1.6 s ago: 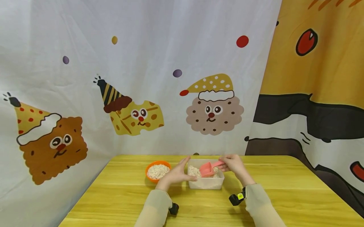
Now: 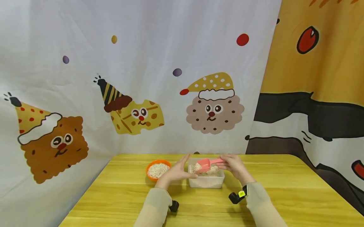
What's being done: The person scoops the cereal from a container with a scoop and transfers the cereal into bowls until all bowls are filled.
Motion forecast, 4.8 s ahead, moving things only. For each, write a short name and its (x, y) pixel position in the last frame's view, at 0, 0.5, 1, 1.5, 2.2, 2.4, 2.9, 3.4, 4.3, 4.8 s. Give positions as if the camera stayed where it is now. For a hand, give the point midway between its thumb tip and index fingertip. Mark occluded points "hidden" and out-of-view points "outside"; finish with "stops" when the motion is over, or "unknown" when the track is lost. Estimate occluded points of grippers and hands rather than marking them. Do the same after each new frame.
pink plastic scoop: (206, 164) (207, 164) (208, 163) (210, 162) (211, 160) (212, 159) (212, 154) (206, 151) (187, 148) (178, 152)
left hand: (194, 164) (178, 156) (160, 159) (158, 167) (157, 170) unknown
right hand: (221, 157) (222, 157) (224, 157) (225, 156) (228, 155) (228, 154) (228, 150) (222, 146) (202, 142) (192, 145)

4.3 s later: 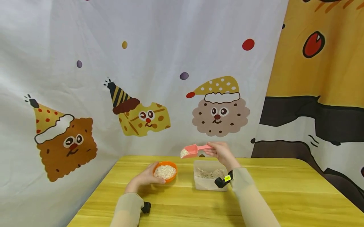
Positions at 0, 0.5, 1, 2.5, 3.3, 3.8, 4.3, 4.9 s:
pink plastic scoop: (193, 150) (184, 153) (176, 158) (173, 160) (177, 157) (181, 156) (194, 153) (211, 157)
right hand: (208, 144) (198, 147) (189, 151) (182, 150) (184, 146) (191, 145) (208, 145) (227, 150)

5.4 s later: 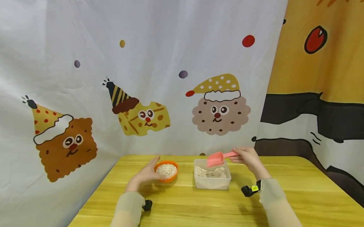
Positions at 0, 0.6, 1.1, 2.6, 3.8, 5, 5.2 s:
pink plastic scoop: (218, 158) (219, 158) (221, 159) (222, 162) (218, 171) (211, 169) (213, 168)
left hand: (165, 167) (192, 163) (203, 166) stops
right hand: (235, 150) (234, 149) (234, 149) (225, 150) (228, 163) (224, 161) (227, 159)

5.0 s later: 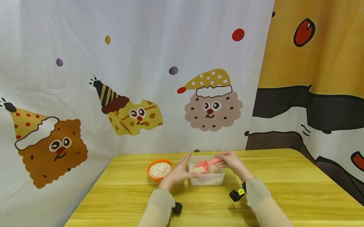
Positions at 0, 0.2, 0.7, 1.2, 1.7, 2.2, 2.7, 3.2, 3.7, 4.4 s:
pink plastic scoop: (205, 166) (207, 164) (210, 160) (211, 158) (210, 158) (211, 159) (212, 159) (212, 159) (213, 157) (206, 150)
right hand: (217, 157) (220, 155) (225, 152) (226, 150) (226, 151) (226, 152) (227, 152) (228, 152) (228, 151) (222, 144)

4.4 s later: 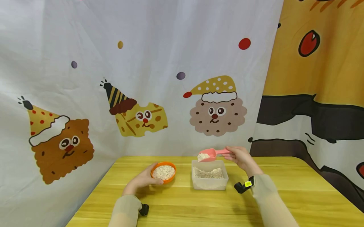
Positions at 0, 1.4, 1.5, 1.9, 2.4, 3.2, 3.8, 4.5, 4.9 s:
pink plastic scoop: (210, 154) (180, 152) (178, 153) (174, 155) (169, 159) (170, 156) (176, 154) (187, 150) (203, 152)
right hand: (226, 148) (193, 145) (192, 145) (186, 147) (180, 149) (178, 145) (184, 144) (200, 141) (217, 143)

